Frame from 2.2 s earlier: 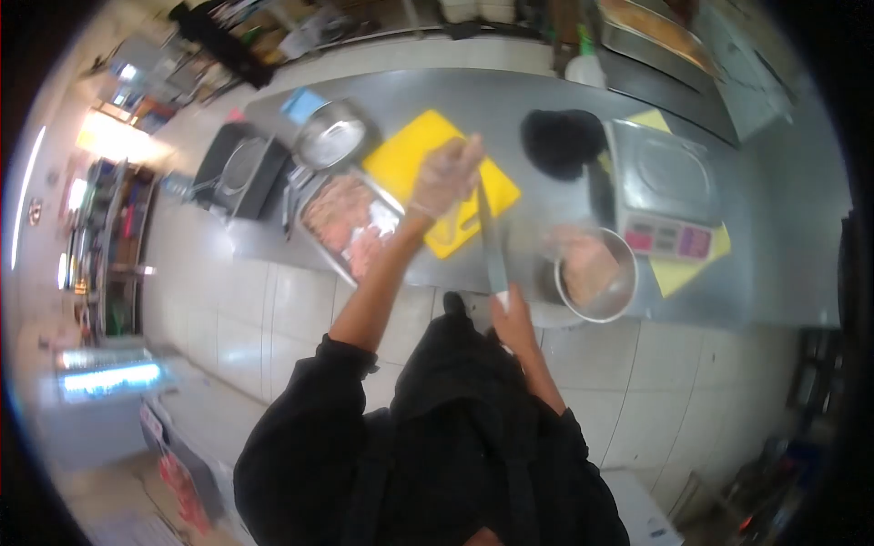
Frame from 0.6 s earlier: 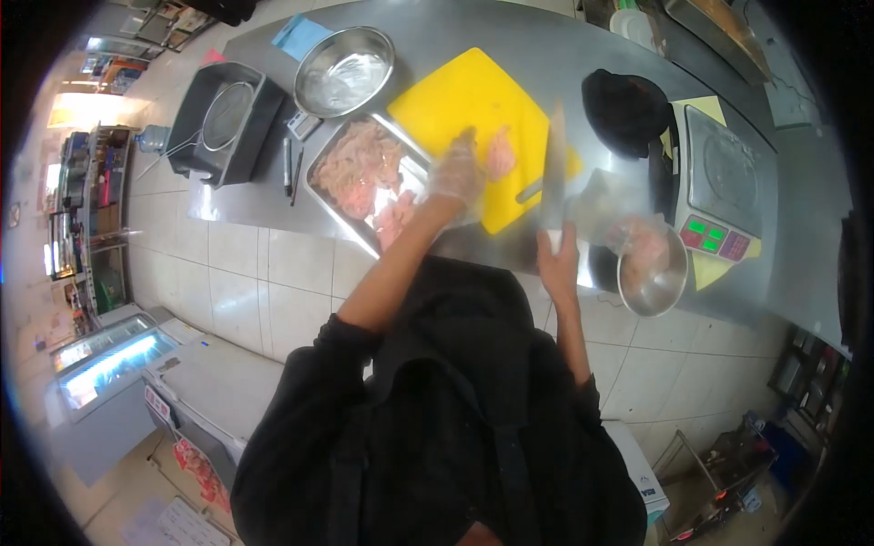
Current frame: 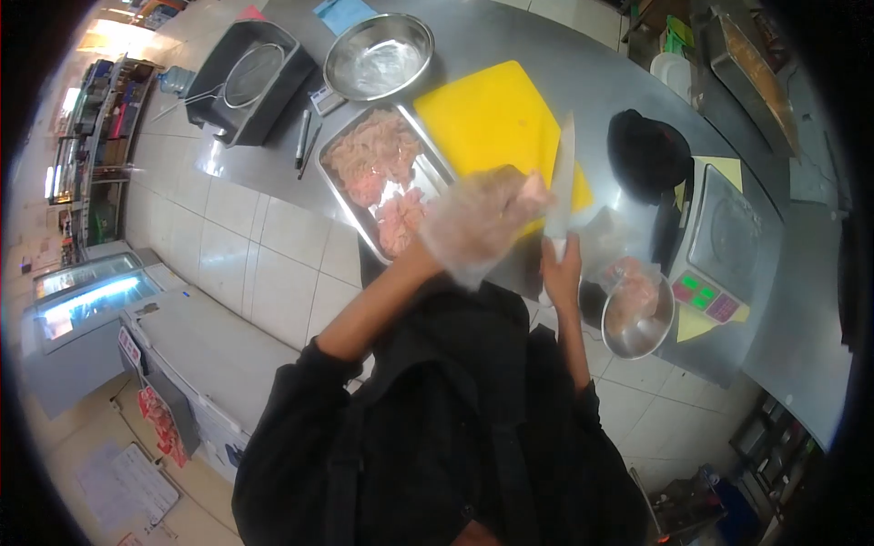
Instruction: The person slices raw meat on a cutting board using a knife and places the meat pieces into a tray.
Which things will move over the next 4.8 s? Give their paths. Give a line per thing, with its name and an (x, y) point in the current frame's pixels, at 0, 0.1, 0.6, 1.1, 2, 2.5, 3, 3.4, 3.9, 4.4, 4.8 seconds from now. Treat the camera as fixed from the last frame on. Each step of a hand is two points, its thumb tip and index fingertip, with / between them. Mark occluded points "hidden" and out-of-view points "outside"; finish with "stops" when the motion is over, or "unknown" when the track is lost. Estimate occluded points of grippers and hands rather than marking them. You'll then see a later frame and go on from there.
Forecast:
white-handled kitchen knife: (561, 194) (566, 180) (542, 192) (549, 195) (532, 176) (555, 169) (538, 194) (526, 125) (518, 159) (514, 176) (518, 190)
small strip of raw meat: (533, 194) (541, 237) (505, 450) (520, 453) (512, 169) (516, 158) (532, 160) (524, 162) (516, 157) (527, 156) (526, 156)
left hand: (525, 211)/(533, 180) (510, 247)/(521, 206) (464, 352)/(475, 302) (487, 354)/(498, 310) (503, 200)/(499, 195) (466, 160)/(465, 157) (528, 159)/(523, 160) (523, 166)/(517, 161) (486, 156)/(483, 154) (500, 159)/(495, 157) (502, 165)/(499, 163)
right hand: (546, 240)/(553, 238) (548, 237)/(556, 236) (531, 230)/(538, 228) (536, 234)/(543, 232) (544, 224)/(551, 216) (556, 216)/(565, 212) (541, 242)/(550, 237) (530, 174)/(541, 160) (527, 207)/(535, 202) (519, 224)/(528, 219) (525, 241)/(533, 232)

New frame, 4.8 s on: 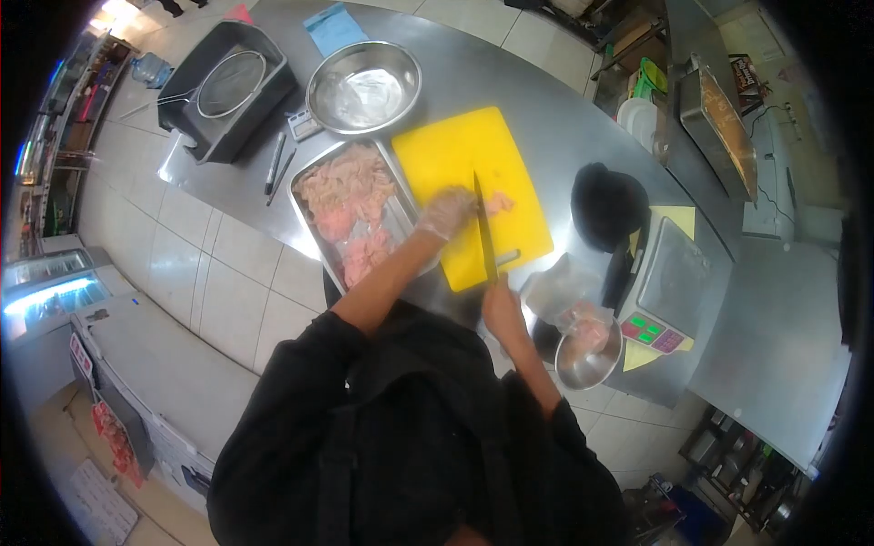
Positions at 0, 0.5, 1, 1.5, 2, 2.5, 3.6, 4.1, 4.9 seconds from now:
white-handled kitchen knife: (486, 239) (480, 198) (514, 215) (461, 216) (505, 248) (492, 248) (515, 236) (577, 272) (590, 274)
yellow cutting board: (472, 195) (472, 195) (472, 195) (472, 195) (472, 195) (472, 195) (481, 214) (517, 260) (513, 262)
deep steel bowl: (589, 349) (589, 349) (589, 349) (589, 349) (589, 349) (595, 335) (469, 120) (472, 129) (468, 168)
clear plastic bag of raw meat: (583, 328) (583, 328) (583, 328) (583, 328) (583, 328) (591, 320) (445, 115) (447, 126) (450, 177)
left hand: (471, 211)/(468, 209) (461, 205)/(460, 201) (495, 211)/(494, 206) (362, 234)/(366, 208) (562, 372)/(582, 359) (562, 341)/(571, 340) (430, 148)/(437, 140) (434, 161)/(442, 155) (400, 197)/(391, 183)
right hand: (489, 287)/(497, 279) (480, 242)/(488, 237) (508, 252)/(514, 248) (473, 269)/(477, 266) (487, 297)/(505, 289) (473, 317)/(487, 302) (496, 270)/(515, 257) (558, 310)/(568, 308) (561, 303)/(568, 301)

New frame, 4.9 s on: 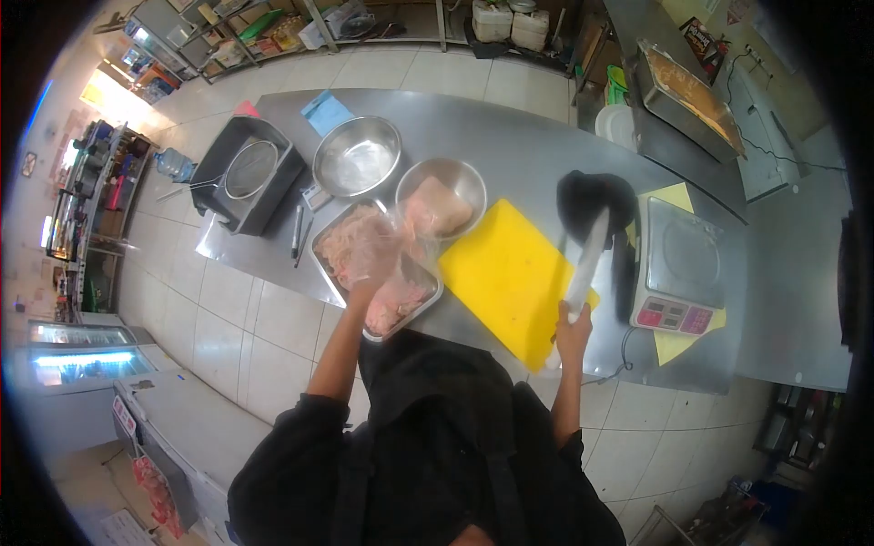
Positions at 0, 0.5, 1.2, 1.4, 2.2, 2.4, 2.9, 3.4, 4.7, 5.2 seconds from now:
white-handled kitchen knife: (586, 269) (533, 264) (537, 269) (537, 266) (542, 277) (542, 278) (540, 278) (541, 277) (559, 310) (545, 298)
clear plastic bag of raw meat: (433, 210) (433, 210) (443, 206) (443, 206) (436, 198) (432, 193) (432, 176) (428, 176) (444, 208) (444, 208)
larger piece of raw meat: hidden hidden hidden hidden hidden hidden hidden hidden (536, 293) (513, 295)
left hand: (397, 237)/(388, 227) (421, 252)/(418, 245) (438, 234)/(439, 216) (440, 222)/(438, 216) (431, 196)/(425, 189) (421, 186)/(417, 180) (415, 159)/(414, 155) (413, 159)/(409, 148) (547, 310)/(548, 294) (490, 304)/(489, 298)
right hand: (565, 303)/(574, 302) (527, 302)/(537, 301) (526, 305)/(535, 304) (526, 303)/(536, 301) (528, 305)/(535, 307) (529, 306)/(537, 305) (527, 309)/(535, 307) (526, 309)/(533, 308) (549, 342)/(555, 345) (547, 337)/(553, 335)

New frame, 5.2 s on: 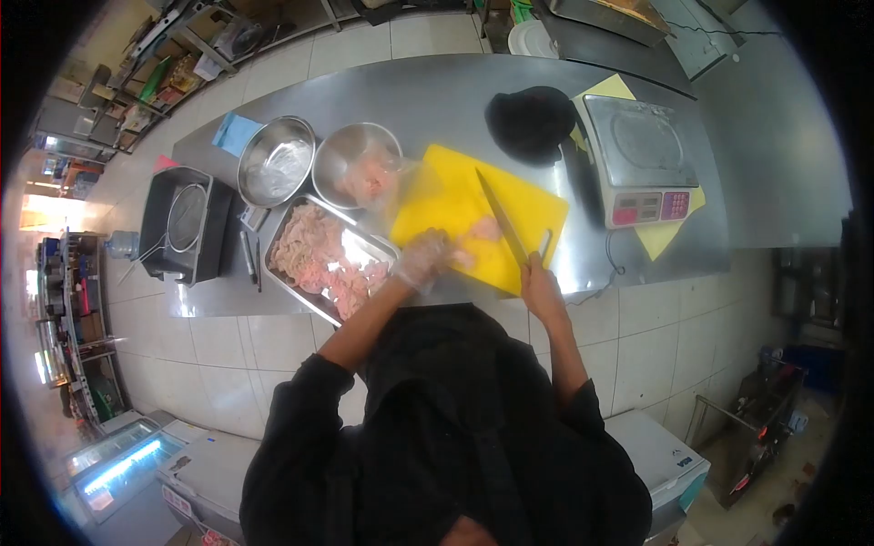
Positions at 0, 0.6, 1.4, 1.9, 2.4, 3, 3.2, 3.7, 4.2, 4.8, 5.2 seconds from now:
white-handled kitchen knife: (508, 229) (524, 231) (501, 229) (511, 217) (496, 227) (494, 223) (496, 223) (507, 224) (495, 223) (484, 232) (480, 225)
larger piece of raw meat: (475, 238) (450, 217) (470, 223) (468, 215) (476, 221) (472, 227) (473, 226) (466, 215) stops
left hand: (455, 255)/(452, 249) (464, 212)/(462, 213) (458, 228)/(446, 226) (469, 209)/(467, 216) (470, 213)/(459, 223) (448, 225)/(442, 226) (452, 230)/(435, 225) (482, 224)/(480, 216) (478, 228)/(478, 216) (472, 226)/(470, 224) (471, 226)/(469, 222)
right hand: (524, 268)/(530, 264) (535, 269)/(542, 267) (514, 267)/(520, 264) (514, 257)/(520, 254) (504, 268)/(511, 264) (506, 266)/(512, 265) (506, 264)/(512, 262) (512, 264)/(517, 261) (505, 264)/(511, 263) (501, 273)/(507, 271) (495, 263)/(503, 260)

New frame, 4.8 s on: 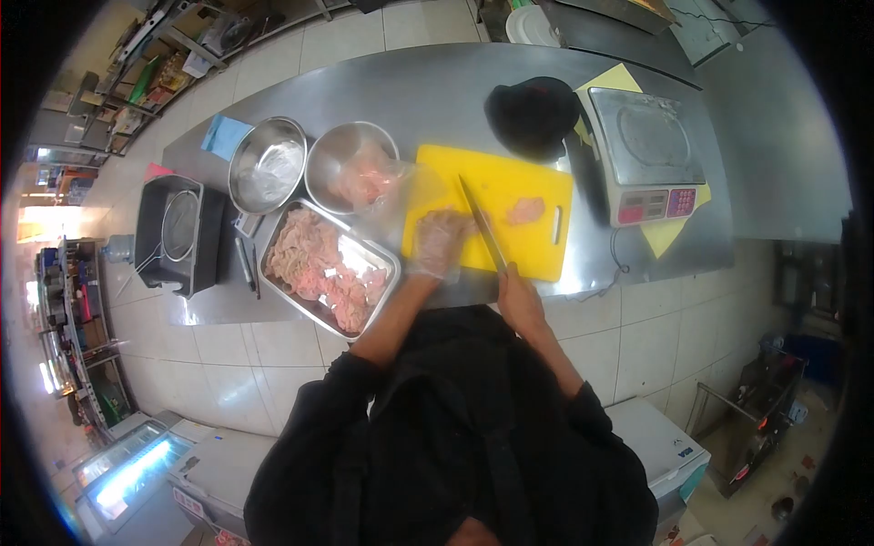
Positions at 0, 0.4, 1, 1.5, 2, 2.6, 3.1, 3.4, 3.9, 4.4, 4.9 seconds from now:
white-handled kitchen knife: (486, 235) (481, 227) (472, 211) (503, 213) (494, 224) (476, 248) (459, 218) (455, 213) (454, 214) (470, 238) (479, 239)
left hand: (474, 230)/(471, 227) (472, 229)/(470, 225) (465, 235)/(468, 231) (462, 232)/(463, 216) (444, 240)/(435, 234) (459, 230)/(458, 228) (452, 233)/(455, 228) (460, 230)/(464, 230) (453, 239)/(459, 233) (441, 222)/(446, 221) (445, 215)/(454, 213)
right hand: (504, 278)/(510, 275) (497, 267)/(505, 263) (493, 255)/(498, 243) (512, 253)/(521, 248) (505, 268)/(513, 260) (493, 289)/(500, 280) (477, 260)/(483, 245) (477, 257)/(482, 244) (468, 247)/(475, 233) (490, 274)/(495, 264) (487, 265)/(495, 260)

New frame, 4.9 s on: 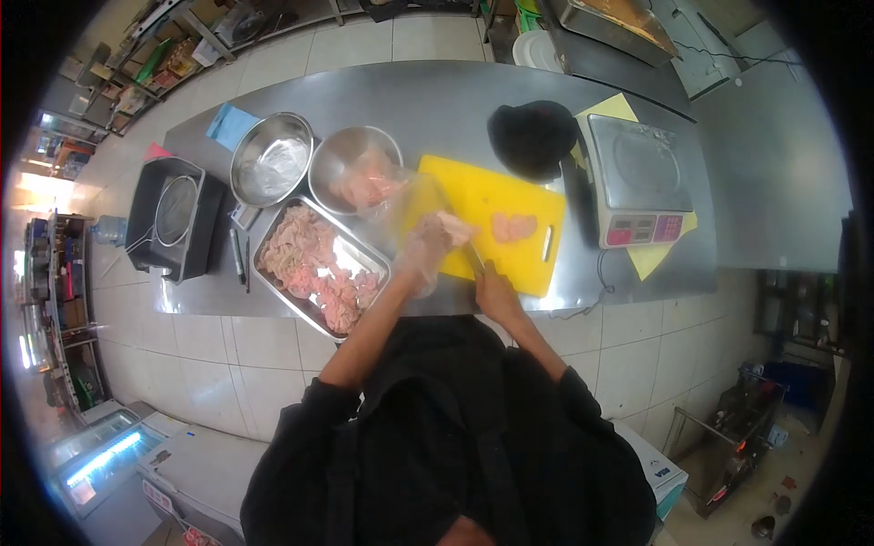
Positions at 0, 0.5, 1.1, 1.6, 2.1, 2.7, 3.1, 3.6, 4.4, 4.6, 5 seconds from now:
white-handled kitchen knife: (472, 250) (460, 251) (456, 251) (453, 254) (459, 260) (444, 229) (458, 255) (453, 242) (454, 246) (455, 246) (471, 268)
larger piece of raw meat: (453, 228) (434, 241) (439, 244) (440, 238) (444, 240) (440, 231) stops
left hand: (444, 223)/(452, 223) (441, 239)/(432, 238) (435, 250)/(426, 229) (440, 243)/(435, 235) (439, 242)/(440, 238) (439, 236)/(438, 230) (436, 233)/(435, 231) (430, 238)/(434, 232) (439, 249)/(439, 244) (445, 244)/(443, 239) (435, 244)/(433, 240)
right hand: (479, 276)/(487, 272) (475, 285)/(482, 279) (475, 289)/(482, 286) (471, 292)/(478, 286) (474, 302)/(482, 292) (459, 265)/(462, 252) (474, 285)/(480, 276) (464, 267)/(471, 263) (474, 283)/(479, 275) (471, 280)/(478, 270) (494, 307)/(501, 299)

